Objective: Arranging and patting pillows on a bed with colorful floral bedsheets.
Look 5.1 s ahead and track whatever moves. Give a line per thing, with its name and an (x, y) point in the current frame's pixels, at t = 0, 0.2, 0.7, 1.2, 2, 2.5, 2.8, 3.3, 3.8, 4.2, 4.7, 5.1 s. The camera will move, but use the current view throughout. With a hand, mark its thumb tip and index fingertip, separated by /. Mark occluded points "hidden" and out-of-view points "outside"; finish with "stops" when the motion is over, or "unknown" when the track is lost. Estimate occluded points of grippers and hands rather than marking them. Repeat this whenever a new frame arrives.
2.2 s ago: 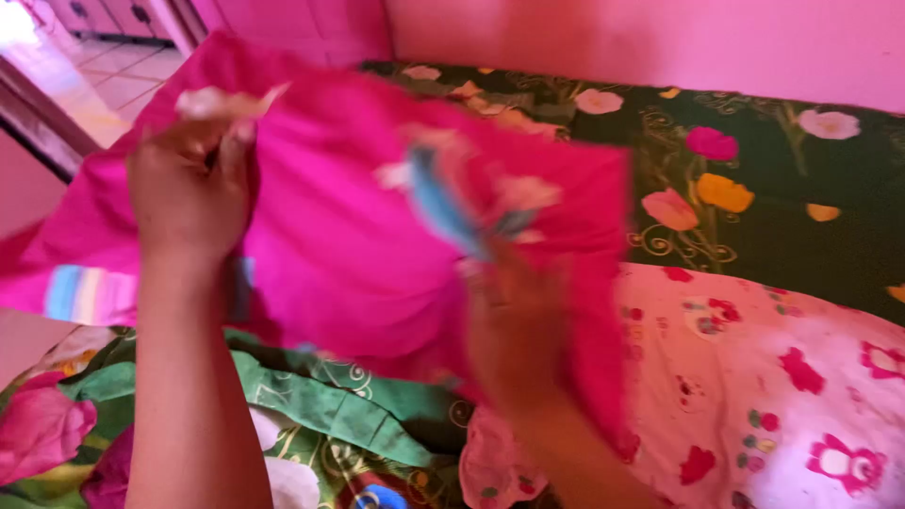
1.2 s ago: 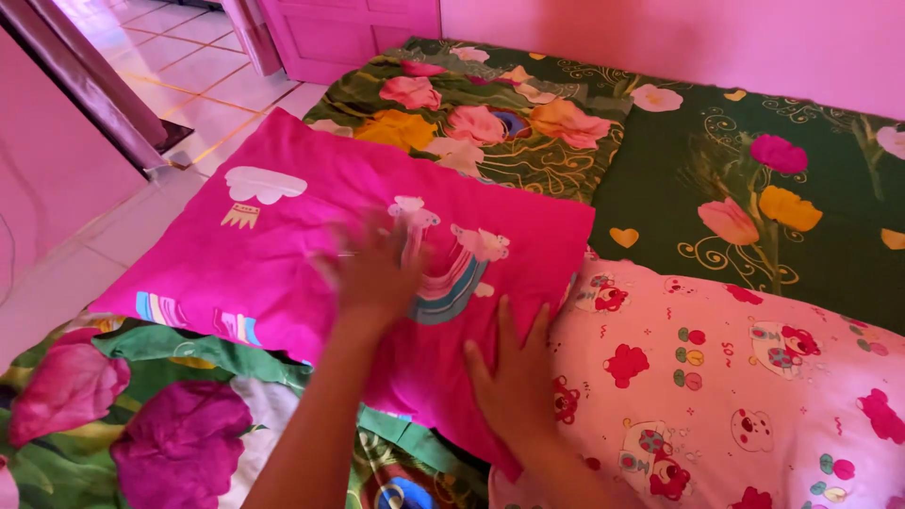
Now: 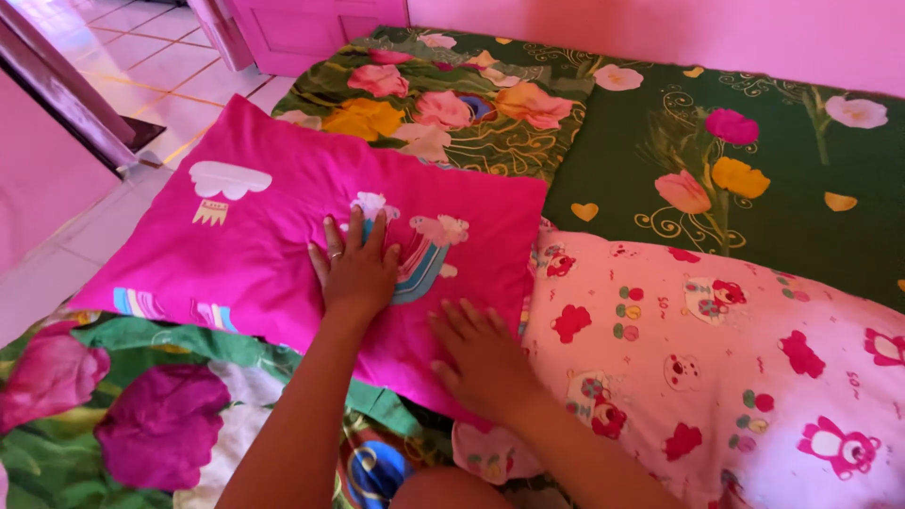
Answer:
left hand: (398, 251)/(379, 214) (440, 263)/(428, 232) (731, 401)/(727, 348) (741, 427)/(734, 379) (671, 383)/(669, 327) (664, 335)/(649, 288) (747, 421)/(751, 363) (730, 399)/(725, 343) (656, 351)/(638, 302) (643, 338)/(628, 294) (716, 401)/(717, 346) (678, 358)/(658, 305)
right hand: (433, 366)/(431, 316) (525, 373)/(527, 337) (892, 422)/outside (824, 423)/(851, 390) (834, 417)/(886, 390) (903, 417)/outside (758, 425)/(778, 384) (818, 412)/(860, 381) (832, 417)/(874, 396) (847, 426)/(876, 400) (770, 425)/(788, 380) (818, 412)/(855, 387)

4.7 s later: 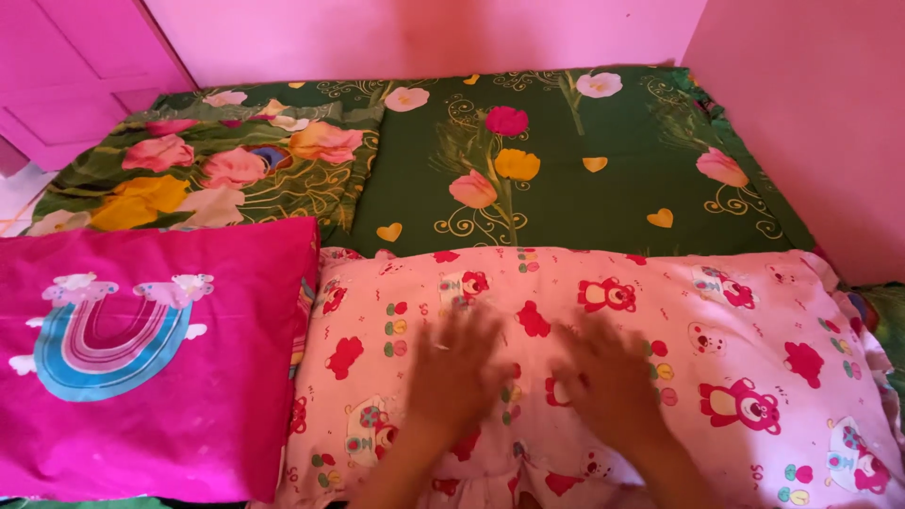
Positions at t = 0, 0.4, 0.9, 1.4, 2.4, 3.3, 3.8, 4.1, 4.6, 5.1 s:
left hand: (506, 368)/(494, 317) (470, 339)/(443, 297) (423, 322)/(394, 290) (434, 326)/(414, 292) (490, 351)/(468, 303) (468, 341)/(447, 294) (430, 328)/(402, 293) (430, 337)/(400, 298) (492, 352)/(470, 303) (447, 330)/(423, 292)
right hand: (558, 369)/(561, 324) (593, 341)/(614, 308) (637, 328)/(659, 302) (623, 341)/(640, 314) (575, 360)/(590, 318) (572, 359)/(579, 317) (601, 338)/(622, 302) (597, 334)/(621, 299) (593, 337)/(614, 295) (615, 330)/(638, 296)

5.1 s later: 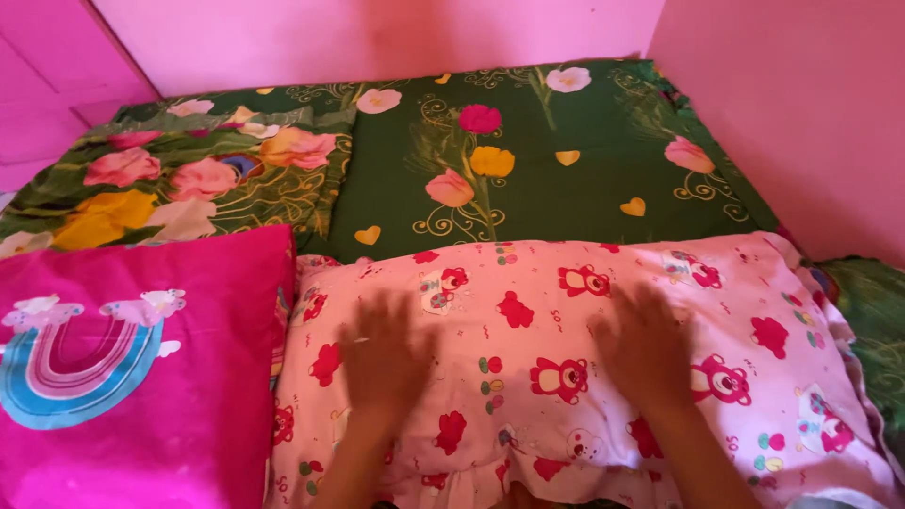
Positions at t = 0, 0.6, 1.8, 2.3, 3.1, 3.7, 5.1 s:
left hand: (432, 329)/(406, 291) (434, 336)/(410, 298) (446, 338)/(422, 300) (451, 332)/(423, 289) (406, 323)/(375, 292) (400, 320)/(367, 291) (432, 326)/(396, 291)
right hand: (599, 321)/(619, 286) (553, 334)/(564, 293) (555, 337)/(575, 299) (555, 314)/(583, 284) (601, 323)/(618, 288) (627, 319)/(646, 290) (576, 327)/(599, 285)

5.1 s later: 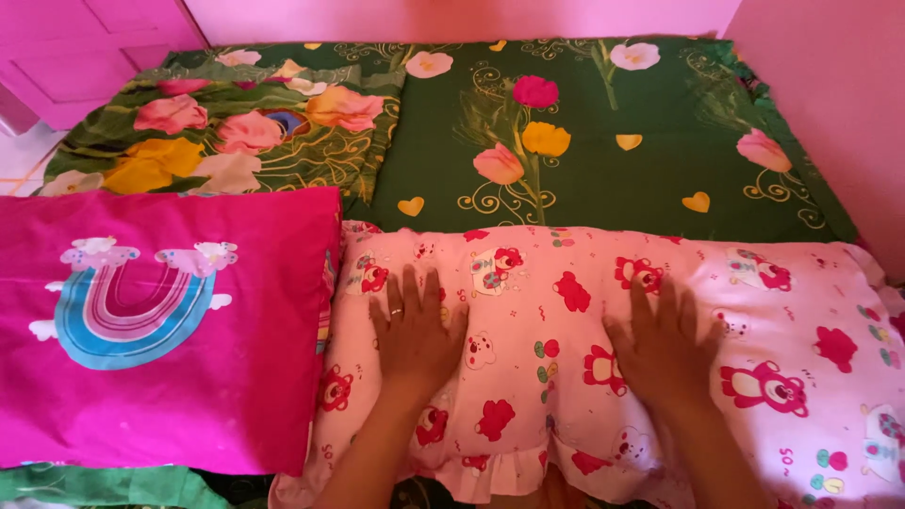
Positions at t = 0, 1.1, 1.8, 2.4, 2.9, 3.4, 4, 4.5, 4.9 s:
left hand: (461, 309)/(427, 269) (513, 344)/(490, 296) (517, 371)/(502, 346) (532, 361)/(517, 303) (480, 308)/(451, 252) (522, 319)/(493, 254) (430, 305)/(397, 264) (467, 314)/(442, 274) (471, 306)/(443, 263)
right hand: (611, 323)/(640, 281) (592, 366)/(624, 298) (560, 325)/(580, 278) (598, 331)/(622, 287) (595, 328)/(622, 291) (598, 328)/(620, 289) (653, 325)/(669, 291) (602, 324)/(620, 284) (634, 312)/(664, 277)

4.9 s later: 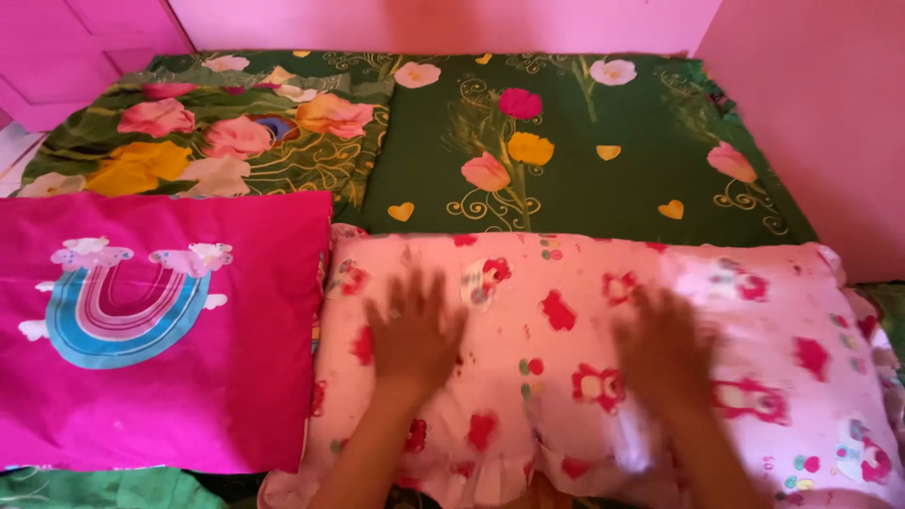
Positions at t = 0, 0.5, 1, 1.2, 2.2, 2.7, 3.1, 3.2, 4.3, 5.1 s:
left hand: (461, 313)/(434, 271) (468, 309)/(438, 259) (516, 332)/(499, 272) (503, 346)/(489, 298) (484, 333)/(457, 282) (521, 331)/(502, 265) (513, 348)/(489, 284) (527, 346)/(502, 275) (505, 320)/(474, 256) (470, 324)/(447, 280)
right hand: (618, 319)/(645, 285) (656, 310)/(684, 275) (594, 322)/(621, 273) (572, 338)/(585, 298) (588, 333)/(613, 294) (623, 323)/(653, 287) (608, 322)/(637, 280) (620, 316)/(654, 274) (618, 317)/(647, 275) (596, 336)/(621, 302)

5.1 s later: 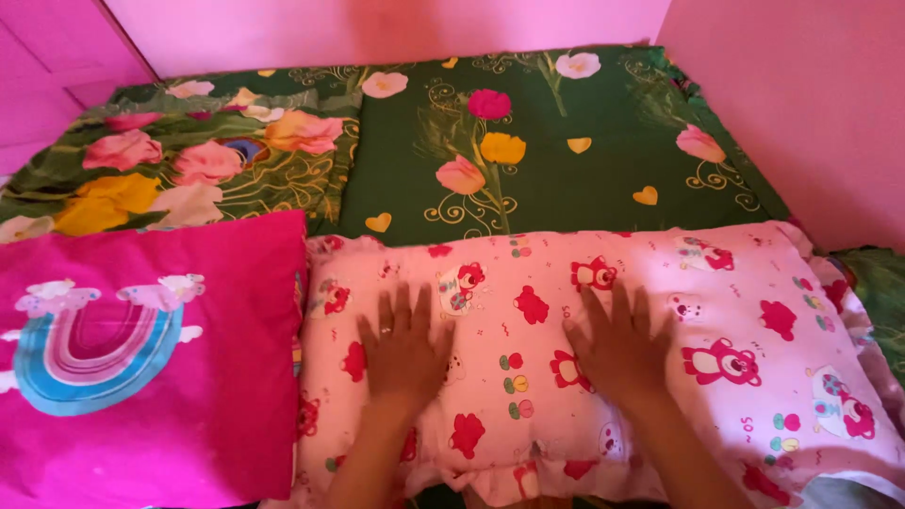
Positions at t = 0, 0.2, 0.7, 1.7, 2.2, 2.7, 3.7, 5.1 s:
left hand: (448, 325)/(420, 285) (439, 322)/(407, 280) (400, 318)/(368, 286) (493, 347)/(478, 299) (487, 347)/(476, 300) (518, 346)/(502, 286) (445, 310)/(412, 263) (106, 324)/(28, 313)
right hand: (572, 324)/(593, 288) (586, 324)/(606, 285) (616, 310)/(640, 278) (552, 330)/(563, 288) (555, 325)/(571, 283) (579, 316)/(603, 277) (585, 297)/(608, 254) (203, 400)/(217, 313)

